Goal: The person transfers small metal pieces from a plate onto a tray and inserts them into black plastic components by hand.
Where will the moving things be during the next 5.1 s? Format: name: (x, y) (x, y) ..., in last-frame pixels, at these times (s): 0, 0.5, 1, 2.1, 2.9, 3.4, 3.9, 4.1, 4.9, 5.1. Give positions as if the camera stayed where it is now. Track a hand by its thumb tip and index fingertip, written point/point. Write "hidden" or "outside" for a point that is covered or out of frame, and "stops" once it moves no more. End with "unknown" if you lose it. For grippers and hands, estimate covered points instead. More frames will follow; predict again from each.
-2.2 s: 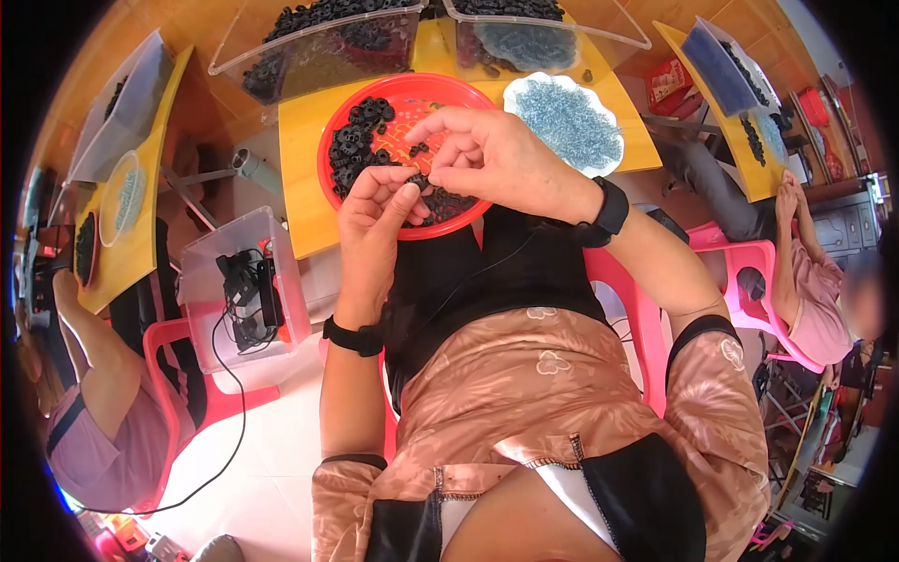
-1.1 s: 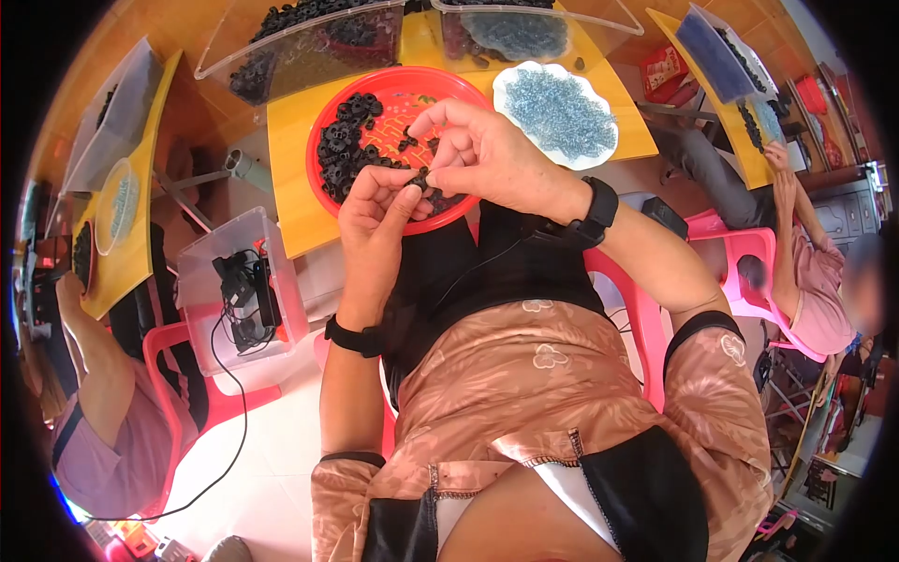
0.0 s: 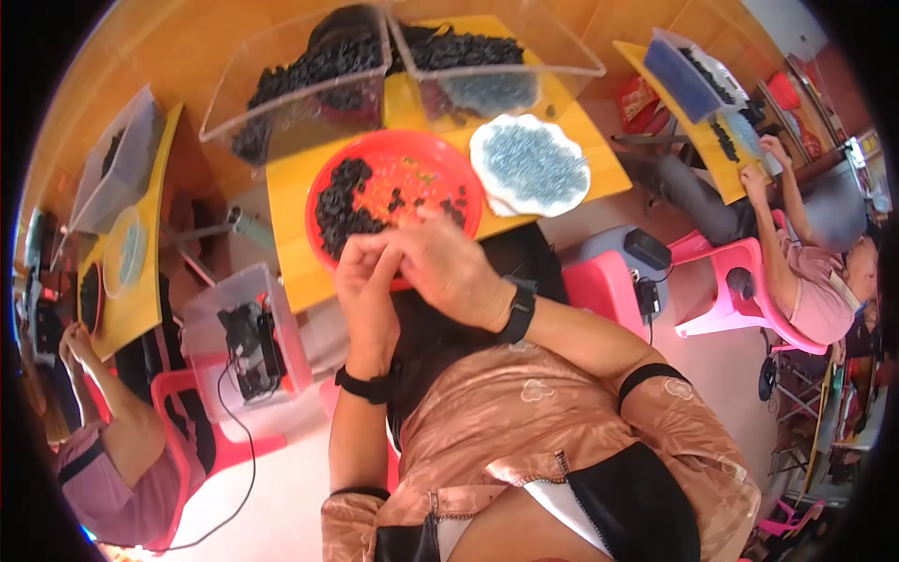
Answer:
left hand: (395, 248)/(389, 244) (404, 246)/(401, 240) (333, 237)/(396, 203) (374, 248)/(403, 210) (339, 238)/(408, 213) (378, 246)/(408, 220) (378, 246)/(408, 222) (381, 245)/(411, 221) (382, 251)/(391, 234) (385, 246)/(396, 230)
right hand: (407, 260)/(393, 234) (417, 260)/(404, 232) (478, 47)/(490, 1) (422, 214)/(426, 214) (425, 212)/(413, 205) (424, 223)/(409, 220) (423, 225)/(410, 221) (421, 224)/(411, 221) (428, 226)/(413, 227) (432, 222)/(419, 223)

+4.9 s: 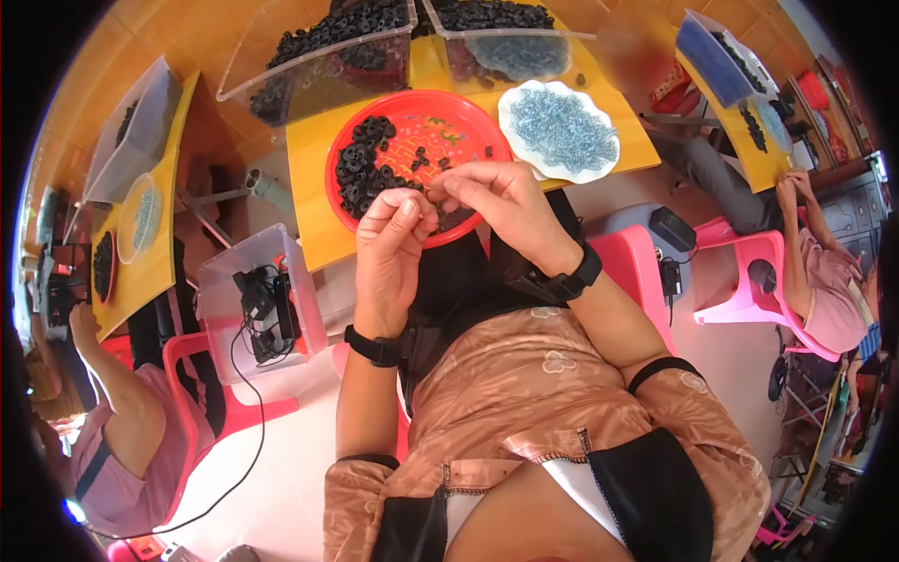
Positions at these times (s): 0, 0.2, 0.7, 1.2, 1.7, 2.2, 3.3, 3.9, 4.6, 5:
handful of small metal springs: hidden hidden hidden hidden hidden hidden hidden (584, 117) (579, 101) (498, 90)
left hand: (404, 207)/(414, 190) (407, 202)/(419, 187) (409, 193)/(419, 176) (528, 179)/(529, 189) (618, 156)/(621, 123) (614, 160)/(622, 119) (608, 143)/(603, 125) (607, 132)/(595, 121) (602, 80)/(598, 96) (522, 64)/(519, 86)
right hand: (453, 182)/(438, 183) (458, 179)/(443, 180) (534, 137)/(512, 139) (669, 114)/(654, 122) (639, 128)/(627, 121) (655, 121)/(643, 111) (634, 121)/(621, 116) stops

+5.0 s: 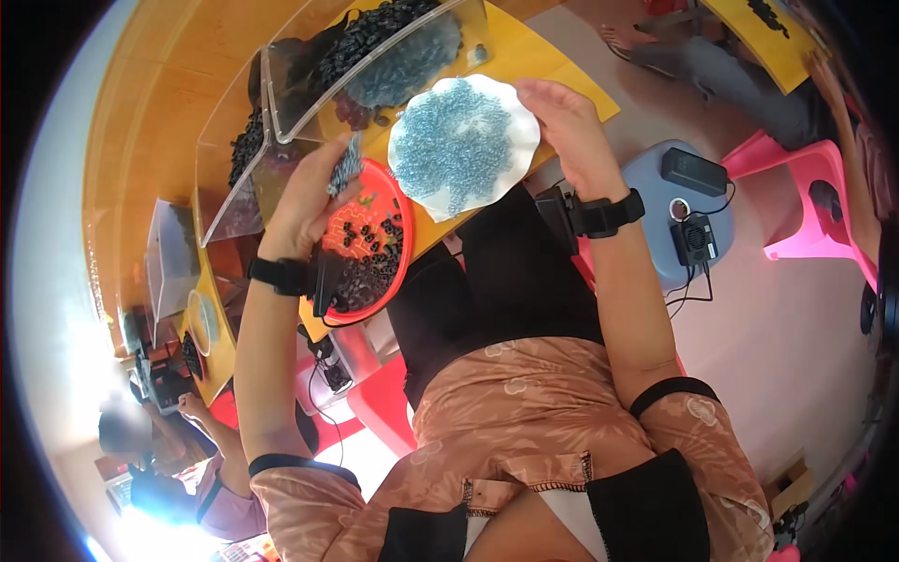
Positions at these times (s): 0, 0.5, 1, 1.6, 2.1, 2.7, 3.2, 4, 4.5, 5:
handful of small metal springs: (346, 166) (373, 199) stops
left hand: (344, 131)/(354, 156) (346, 180)/(352, 177) (352, 183)/(355, 174) (368, 178)/(359, 179) (330, 210)/(335, 205) (329, 205)/(333, 198) (340, 197)/(342, 191) (324, 211)/(328, 202) (320, 197)/(333, 199) (337, 206)/(334, 209)
right hand: (523, 92)/(517, 85) (520, 95)/(513, 88) (521, 92)/(514, 88) (513, 95)/(515, 79) (343, 208)/(356, 208) (349, 200)/(358, 194) (366, 197)/(377, 190) (332, 206)/(339, 210) (344, 199)/(347, 195) (361, 195)/(369, 191)

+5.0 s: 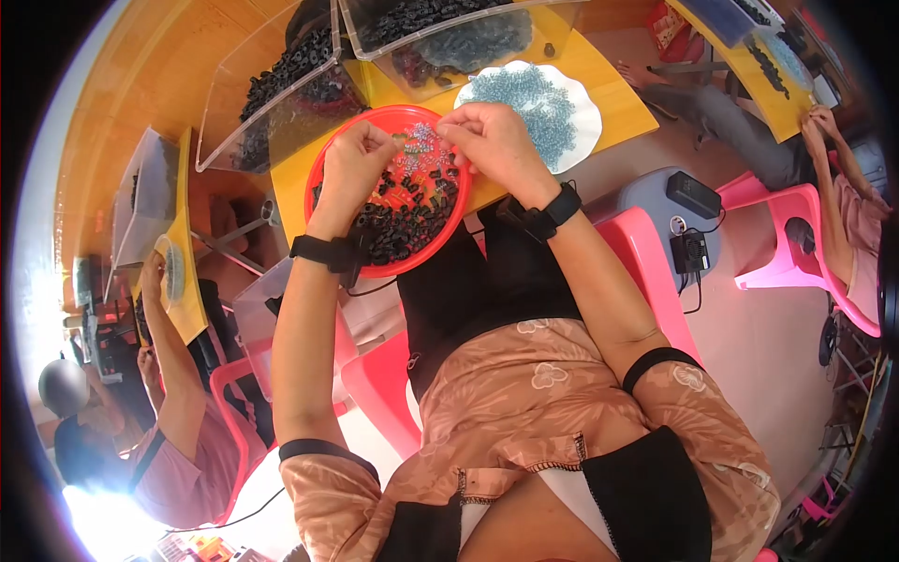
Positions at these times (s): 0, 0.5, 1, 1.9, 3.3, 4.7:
left hand: (394, 144)/(388, 147) (413, 137)/(405, 129) (410, 131)/(402, 138) (416, 131)/(408, 132) (387, 125)/(394, 126) (373, 125)/(380, 124)
right hand: (443, 130)/(443, 133) (455, 133)/(453, 136) (464, 131)/(463, 134) (480, 124)/(478, 128) (415, 128)/(419, 119) (415, 136)/(423, 137)

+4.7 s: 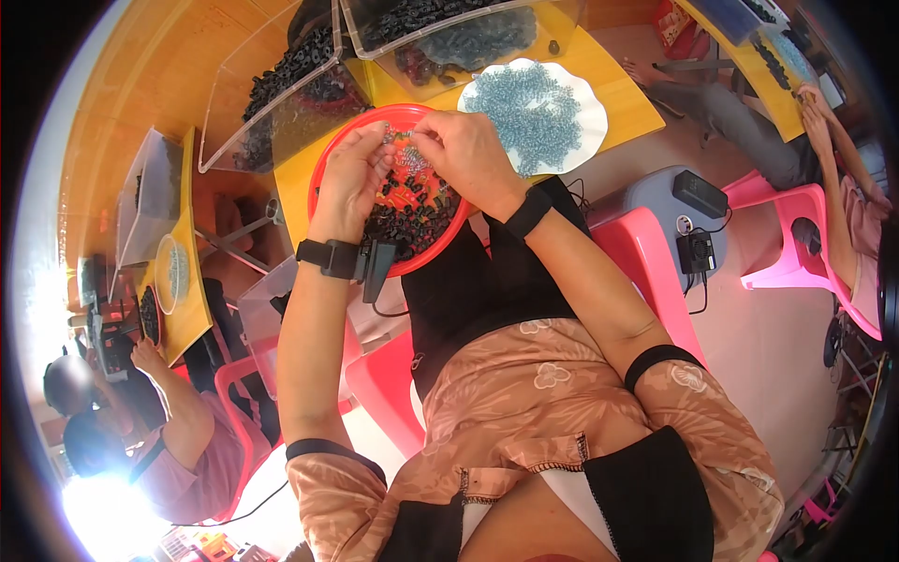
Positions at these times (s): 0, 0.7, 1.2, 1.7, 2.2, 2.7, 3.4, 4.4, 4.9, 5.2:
left hand: (375, 125)/(382, 124) (383, 123)/(393, 122) (389, 129)/(394, 129) (388, 131)/(399, 125) (391, 128)/(392, 118) (416, 153)/(417, 148) (410, 149)/(412, 145) (401, 147)/(396, 146) (407, 145)/(404, 144) (423, 147)/(411, 146)
right hand: (418, 137)/(426, 137) (408, 130)/(411, 136) (411, 134)/(416, 139) (413, 133)/(414, 144) (441, 116)/(441, 115) (484, 109)/(482, 111) (489, 117)/(486, 120) (479, 123)/(479, 124) stops

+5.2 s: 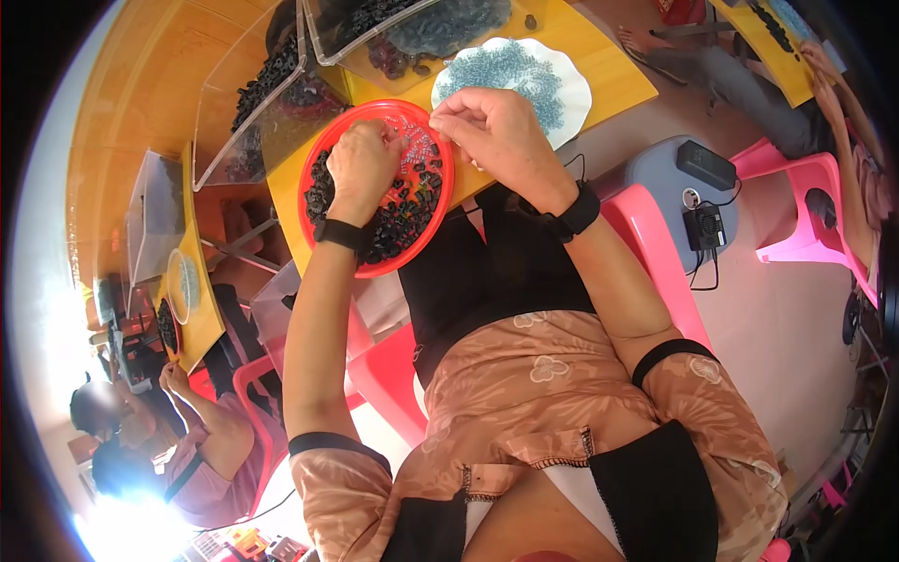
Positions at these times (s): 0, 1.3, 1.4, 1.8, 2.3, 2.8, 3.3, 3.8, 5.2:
left hand: (399, 142)/(388, 143) (373, 140)/(373, 141) (374, 142)/(372, 147) (358, 144)/(369, 145) (377, 149)/(381, 144) (376, 152)/(378, 147) (383, 153)/(378, 134) (461, 213)/(459, 208) (362, 229)/(379, 252)
right hand: (439, 119)/(442, 119) (388, 152)/(395, 152) (383, 156)/(390, 154) (388, 155)/(390, 156) (396, 138)/(394, 134) (393, 144)/(399, 151) (412, 107)/(419, 106) (433, 95)/(429, 92) (374, 130)/(385, 107)

